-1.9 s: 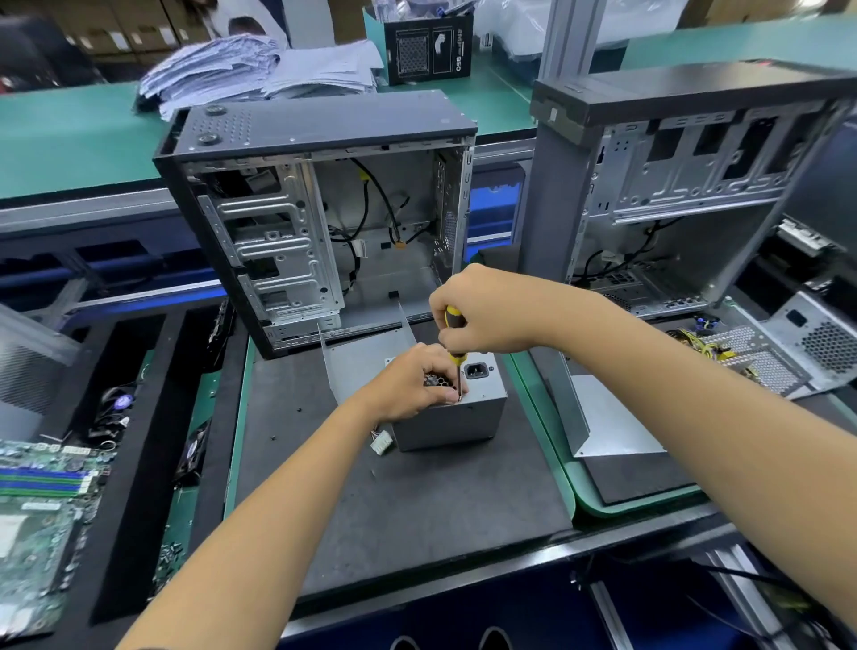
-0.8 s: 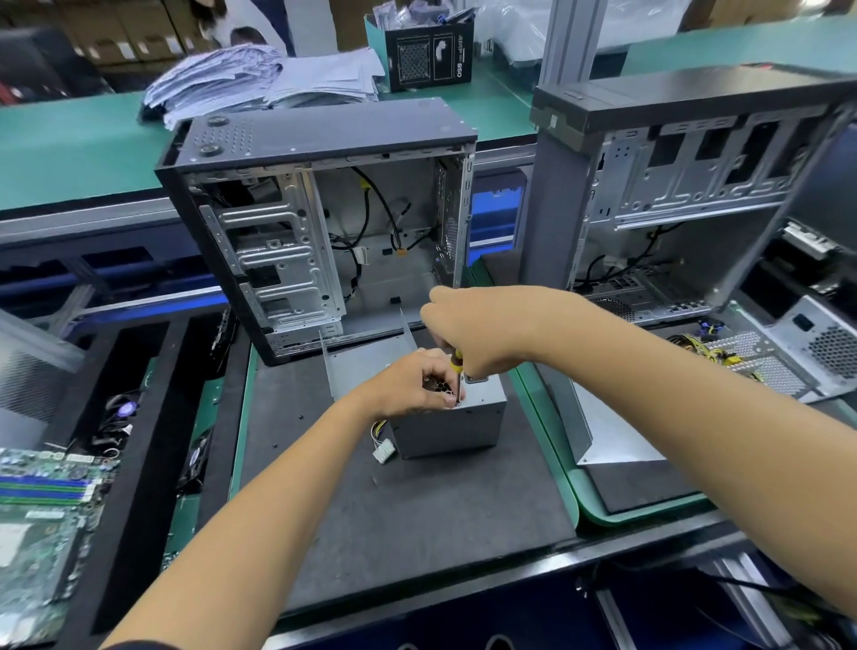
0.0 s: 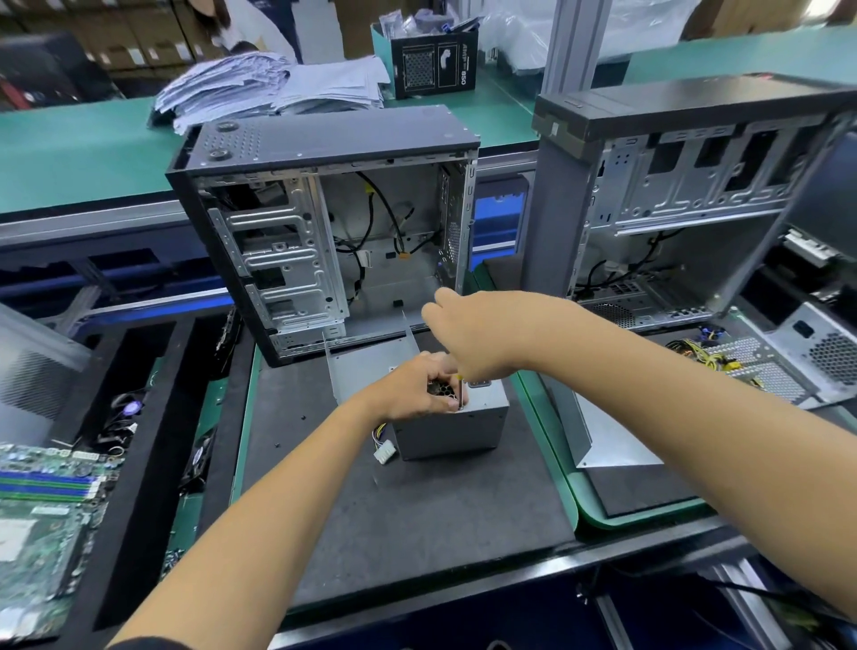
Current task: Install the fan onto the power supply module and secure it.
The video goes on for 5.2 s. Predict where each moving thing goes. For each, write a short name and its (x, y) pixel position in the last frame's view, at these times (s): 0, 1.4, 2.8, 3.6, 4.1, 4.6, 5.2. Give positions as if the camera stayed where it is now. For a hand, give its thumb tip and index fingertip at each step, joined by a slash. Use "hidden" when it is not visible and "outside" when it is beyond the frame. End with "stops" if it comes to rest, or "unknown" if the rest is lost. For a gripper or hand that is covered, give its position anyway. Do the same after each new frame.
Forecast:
yellow and black screwdriver: hidden hidden hidden hidden (446, 280) (423, 311) (499, 363)
power supply module with wires: (451, 414) (451, 415) (452, 418) (452, 409) (454, 416) (460, 432) (457, 431)
left hand: (455, 403)/(466, 392) (451, 401)/(452, 400) (455, 402)/(461, 399) (466, 411)/(458, 345) (463, 427)/(449, 402) (474, 460)/(450, 417) (463, 470)/(459, 442)
right hand: (448, 349)/(451, 332) (457, 336)/(465, 337) (443, 346)/(447, 346) (430, 296)/(462, 292) (446, 309)/(474, 294) (432, 325)/(452, 307) (447, 334)/(464, 328)

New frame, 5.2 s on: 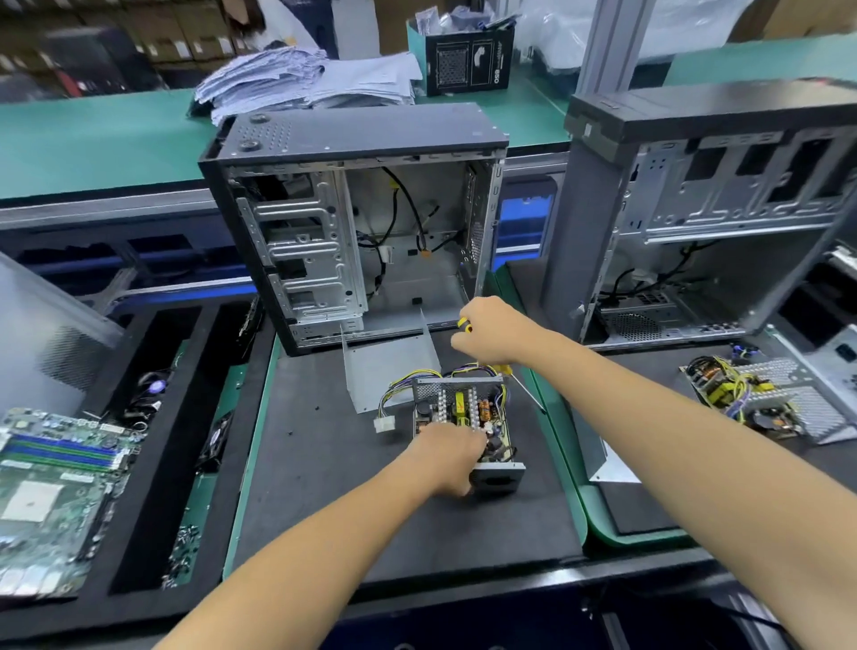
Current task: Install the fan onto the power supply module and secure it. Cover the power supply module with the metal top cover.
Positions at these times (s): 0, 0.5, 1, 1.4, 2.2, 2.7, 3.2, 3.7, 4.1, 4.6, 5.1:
yellow and black screwdriver: (502, 367) (478, 344) (462, 348) (450, 342) (488, 361) (457, 363) (445, 375) stops
power supply module with wires: (467, 433) (464, 435) (463, 436) (446, 443) (435, 441) stops
gray U-shaped metal top cover: (390, 366) (390, 366) (390, 366) (390, 366) (390, 366) (390, 366) (385, 356) (384, 358) (382, 356) (380, 323) (428, 287)
left hand: (470, 473)/(468, 444) (432, 369)/(432, 354) (414, 377)/(413, 382) (390, 389)/(386, 394) (407, 386)/(398, 390) (278, 383)/(281, 389) (288, 421)/(301, 418) (318, 412)/(334, 410) (329, 376)/(335, 392) (360, 354)/(360, 347) (394, 353)/(378, 294)
right hand: (463, 335)/(480, 330) (480, 358)/(469, 352) (460, 388)/(463, 367) (455, 368)/(452, 366) (455, 374)/(464, 379) (459, 345)/(458, 341) (418, 315)/(433, 331) (437, 350)/(437, 354) (434, 341)/(439, 347) (438, 319)/(446, 328) (472, 301)/(458, 337)

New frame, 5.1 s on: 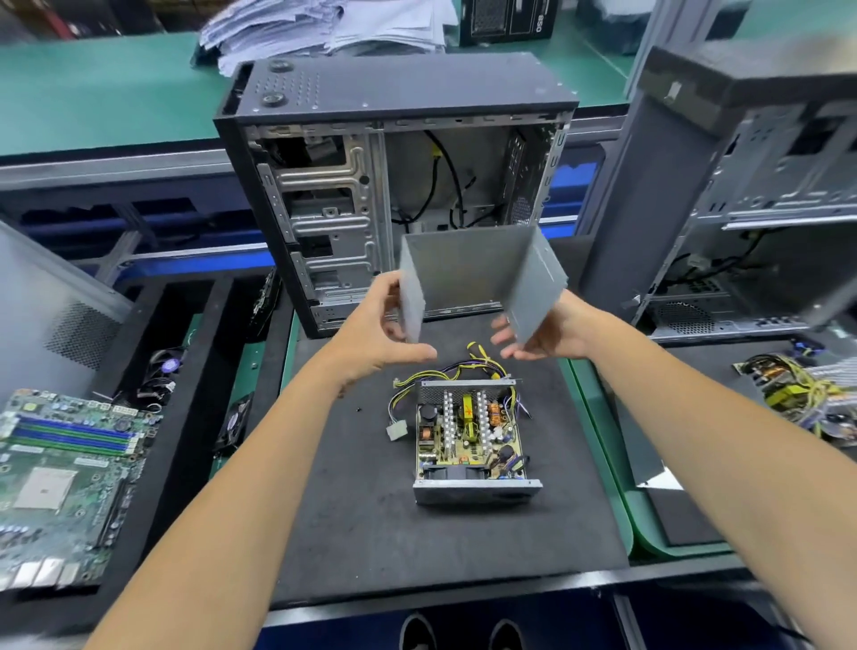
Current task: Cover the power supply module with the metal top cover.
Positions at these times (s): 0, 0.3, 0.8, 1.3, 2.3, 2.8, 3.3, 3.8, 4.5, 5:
gray U-shaped metal top cover: (478, 275) (505, 335) (501, 342) (520, 377) (466, 327) (467, 335) (468, 324) (486, 361) (486, 418) (479, 422)
left hand: (439, 350)/(419, 281) (446, 375)/(459, 294) (425, 322)/(444, 347) (473, 348)/(471, 375) (427, 308)/(429, 332) (430, 312)/(429, 336) (423, 300)/(425, 326) (434, 331)/(441, 357) (435, 387)/(439, 404) (431, 391)/(429, 408)
right hand: (519, 289)/(501, 328) (515, 286)/(508, 330) (516, 312)/(513, 315) (532, 345)/(519, 359) (521, 466)/(529, 463) (520, 463)/(530, 471) (554, 439)/(559, 449) (513, 334)/(505, 356) (512, 394)/(508, 414) (506, 399)/(501, 417)

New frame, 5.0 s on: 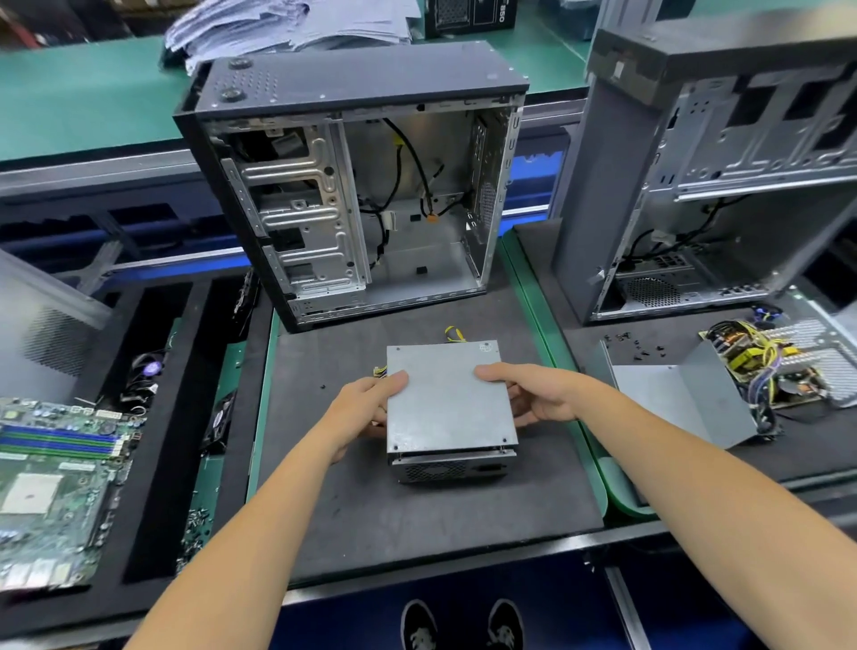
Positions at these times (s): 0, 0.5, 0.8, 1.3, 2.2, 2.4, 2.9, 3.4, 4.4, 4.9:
gray U-shaped metal top cover: (449, 395) (449, 400) (449, 400) (451, 403) (450, 408) stops
left hand: (405, 371)/(406, 390) (408, 373)/(409, 395) (406, 374)/(414, 392) (409, 380)/(419, 396) (410, 370)/(418, 400) (411, 367)/(423, 397) (416, 365)/(423, 399) (415, 373)/(418, 392) (417, 366)/(418, 392) (423, 371)/(425, 388)
right hand: (476, 375)/(476, 395) (476, 376)/(485, 394) (475, 375)/(481, 389) (476, 377)/(491, 394) (473, 382)/(483, 390) (469, 378)/(469, 388) (470, 378)/(466, 389) (472, 382)/(474, 391) (471, 372)/(470, 398) (466, 394)/(471, 398)

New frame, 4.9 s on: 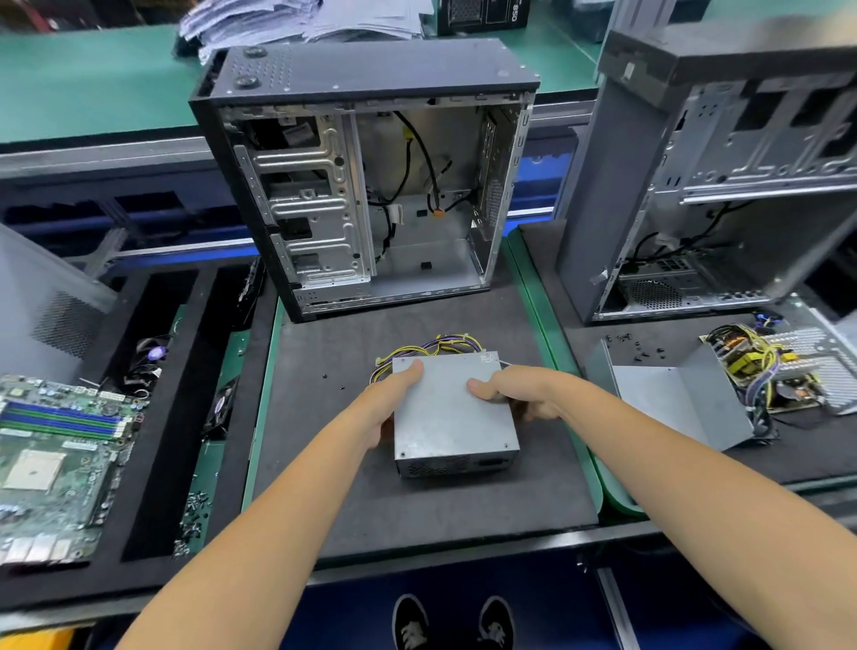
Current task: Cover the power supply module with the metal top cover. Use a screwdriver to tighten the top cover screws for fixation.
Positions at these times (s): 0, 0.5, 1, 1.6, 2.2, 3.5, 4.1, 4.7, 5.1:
power supply module with wires: (455, 464) (458, 462) (432, 434) (406, 389) (405, 378) (401, 390) (400, 383) (433, 398) (445, 428)
gray U-shaped metal top cover: (454, 406) (456, 404) (442, 389) (407, 343) (392, 343) (405, 340) (402, 324) (428, 349) (440, 378)
left hand: (425, 363)/(426, 380) (440, 366)/(442, 382) (443, 352)/(416, 362) (441, 359)/(401, 324) (373, 320)/(357, 329) (431, 370)/(394, 324) (426, 364)/(381, 321) (406, 334)/(414, 342) (416, 353)/(428, 373)
right hand: (467, 387)/(471, 392) (469, 388)/(473, 392) (472, 392)/(510, 424) (410, 299)/(418, 312) (408, 309)/(408, 321) (441, 369)/(413, 314) (422, 336)/(420, 271) (454, 279)/(466, 305) (445, 318)/(451, 344)

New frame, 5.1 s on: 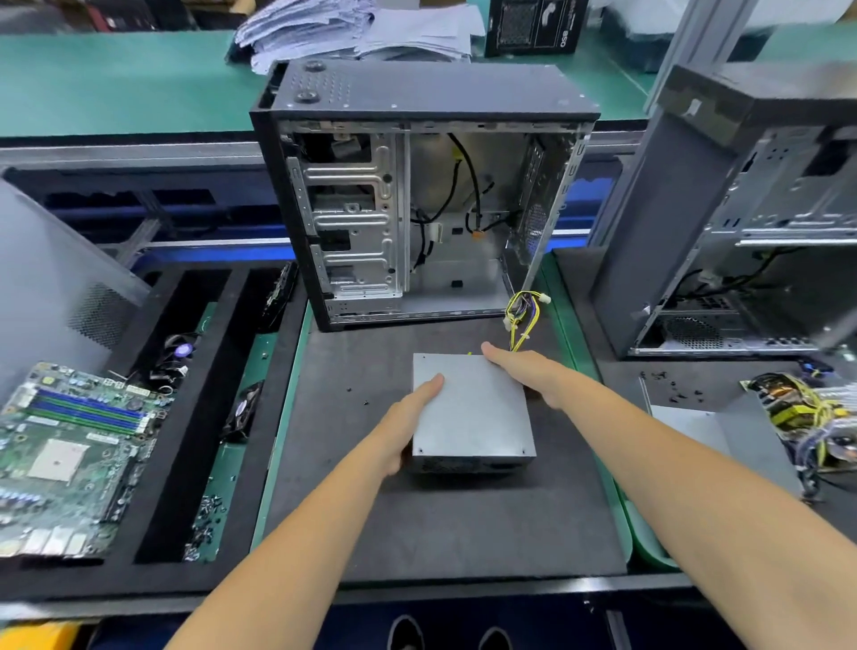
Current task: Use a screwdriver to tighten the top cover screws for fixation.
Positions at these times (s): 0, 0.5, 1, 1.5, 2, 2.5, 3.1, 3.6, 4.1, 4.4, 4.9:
yellow and black screwdriver: (522, 399) (522, 399) (526, 335) (505, 339) (494, 328) (372, 249) (375, 247) (365, 245) (361, 256) (365, 257) (372, 276)
left hand: (448, 378)/(456, 398) (436, 364)/(401, 375) (360, 353)/(365, 365) (361, 404)/(359, 399) (372, 375)/(385, 374) (415, 353)/(414, 352) (416, 349)/(416, 349) (423, 359)/(416, 356) (415, 360)/(421, 357) stops
right hand: (479, 344)/(480, 370) (477, 366)/(500, 370) (515, 365)/(520, 371) (515, 358)/(520, 364) (519, 355)/(518, 345) (429, 256)/(436, 249) (424, 267)/(429, 259) (407, 283)/(417, 277) (398, 308)/(403, 301) (401, 303)/(408, 298) (384, 297)/(418, 291)

